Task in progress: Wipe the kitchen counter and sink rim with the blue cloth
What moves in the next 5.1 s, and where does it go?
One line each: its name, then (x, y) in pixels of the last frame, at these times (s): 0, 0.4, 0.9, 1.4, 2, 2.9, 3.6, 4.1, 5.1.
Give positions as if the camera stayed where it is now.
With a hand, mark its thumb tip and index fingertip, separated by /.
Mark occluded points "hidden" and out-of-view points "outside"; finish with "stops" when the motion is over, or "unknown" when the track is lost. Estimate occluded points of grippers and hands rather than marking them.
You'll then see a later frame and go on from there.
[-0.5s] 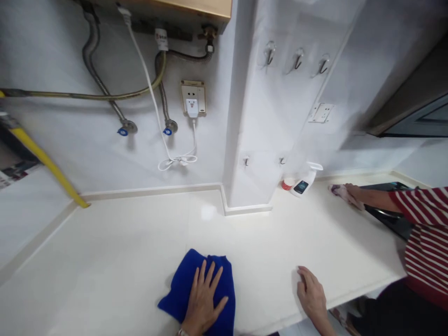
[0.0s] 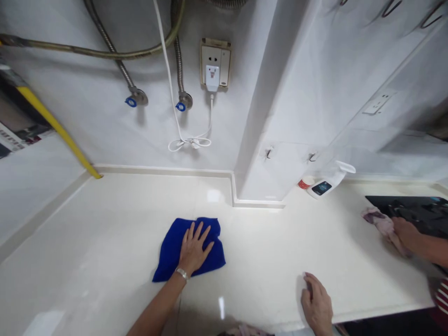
blue cloth: (190, 247) (206, 205) (213, 190) (213, 195) (238, 262) hidden (145, 292) (229, 285) (188, 291)
left hand: (211, 242)/(210, 226) (221, 200)/(219, 193) (226, 182)/(226, 178) (225, 193)/(229, 187) (258, 267)/(259, 250) unknown

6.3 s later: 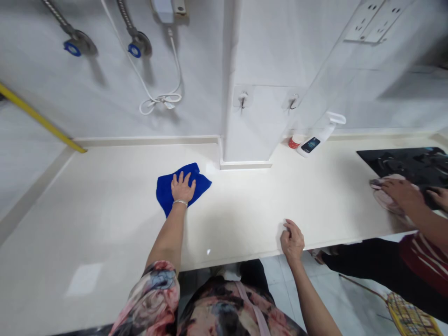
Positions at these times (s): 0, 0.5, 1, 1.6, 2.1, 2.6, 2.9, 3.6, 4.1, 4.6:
blue cloth: (181, 187) (138, 240) (214, 228) (225, 229) (241, 236) (189, 222) (133, 244) (61, 312) (130, 297) (121, 284)
left hand: (194, 180)/(189, 174) (155, 225)/(143, 218) (229, 227)/(221, 212) outside outside outside outside outside outside outside
right hand: (289, 232)/(284, 225) (288, 233)/(284, 226) (259, 241)/(252, 231) (211, 230)/(213, 213) (229, 233)/(230, 217) (177, 221)/(185, 206) (116, 252)/(120, 232) outside (128, 315)/(96, 335) (112, 304)/(87, 314)

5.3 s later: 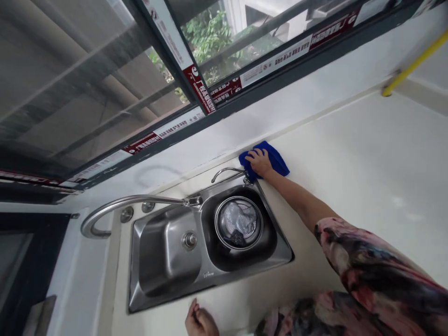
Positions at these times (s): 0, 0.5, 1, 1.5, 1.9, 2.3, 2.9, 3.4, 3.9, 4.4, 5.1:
blue cloth: (264, 161) (267, 165) (291, 208) (301, 222) (277, 174) (262, 156) (278, 177) (305, 220) (406, 253) (313, 224) (418, 271)
left hand: (197, 309)/(195, 301) (196, 308)/(195, 300) (198, 308)/(196, 297) (200, 306)/(198, 295) (200, 308)/(199, 299) (199, 310)/(198, 302) (199, 308)/(198, 298) (200, 308)/(200, 297) (204, 305)/(204, 293) (206, 305)/(207, 294) (206, 305)/(208, 293)
right hand: (251, 161)/(245, 159) (256, 172)/(246, 168) (277, 215)/(268, 216) (286, 233)/(275, 226) (262, 178)/(258, 170) (248, 159)/(246, 153) (265, 185)/(256, 180) (291, 227)/(279, 219) (379, 245)/(380, 223) (296, 226)/(293, 208) (392, 260)/(393, 240)

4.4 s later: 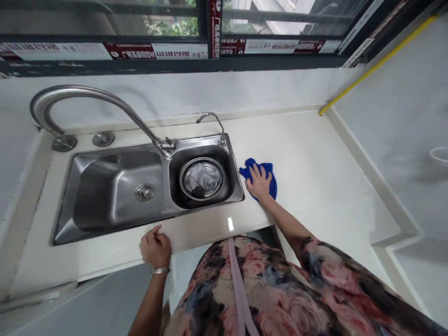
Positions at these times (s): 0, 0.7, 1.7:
blue cloth: (260, 179) (304, 208) (215, 215)
right hand: (248, 181)/(249, 168) (295, 203)/(298, 193) (207, 226)/(202, 214)

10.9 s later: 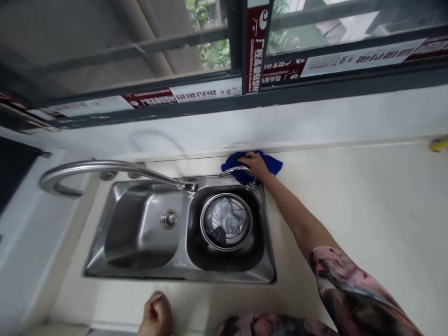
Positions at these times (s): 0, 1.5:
blue cloth: (251, 165) (304, 290)
left hand: (156, 300)/(158, 297) (160, 297)/(164, 289)
right hand: (242, 167)/(236, 161) (292, 284)/(291, 268)

